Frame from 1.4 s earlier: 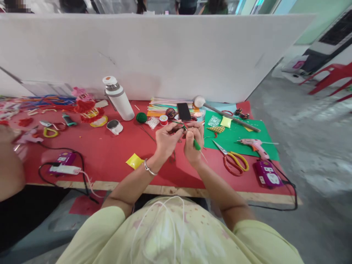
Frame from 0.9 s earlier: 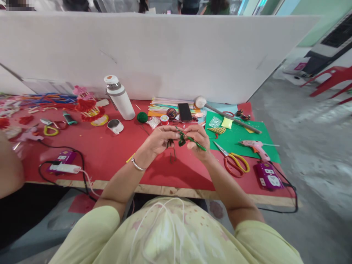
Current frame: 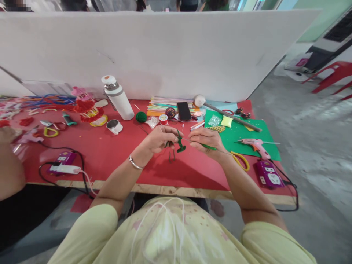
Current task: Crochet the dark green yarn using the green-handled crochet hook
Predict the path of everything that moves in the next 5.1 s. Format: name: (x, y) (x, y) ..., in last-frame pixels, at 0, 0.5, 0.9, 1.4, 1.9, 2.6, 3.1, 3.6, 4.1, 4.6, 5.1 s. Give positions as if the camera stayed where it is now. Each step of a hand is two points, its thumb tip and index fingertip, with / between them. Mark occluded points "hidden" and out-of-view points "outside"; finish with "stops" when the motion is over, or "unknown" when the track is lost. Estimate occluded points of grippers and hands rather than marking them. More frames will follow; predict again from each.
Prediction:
green-handled crochet hook: (205, 145) (209, 143) (208, 141) (201, 137) (200, 137) (200, 139) (198, 138) (198, 139) (202, 142) (202, 137) (201, 137)
dark green crocheted yarn piece: (180, 144) (182, 147) (181, 149) (187, 141) (186, 140) (185, 135) (186, 134) (184, 135) (186, 140) (186, 139) (184, 138)
left hand: (179, 141)/(182, 137) (181, 143)/(185, 139) (181, 142)/(184, 139) (183, 138)/(183, 133) (183, 134)/(181, 135) (184, 132)/(182, 134) (183, 129)/(181, 126) (180, 130)/(177, 129) (185, 134)/(181, 134) (184, 132)/(182, 129) (182, 130)/(179, 130)
right hand: (191, 144)/(187, 142) (196, 139)/(192, 147) (196, 134)/(192, 145) (197, 128)/(192, 139) (198, 127)/(191, 136) (199, 130)/(188, 136) (197, 131)/(187, 136) (193, 135)/(187, 137) (192, 146)/(188, 138) (199, 135)/(189, 134) (202, 129)/(189, 134)

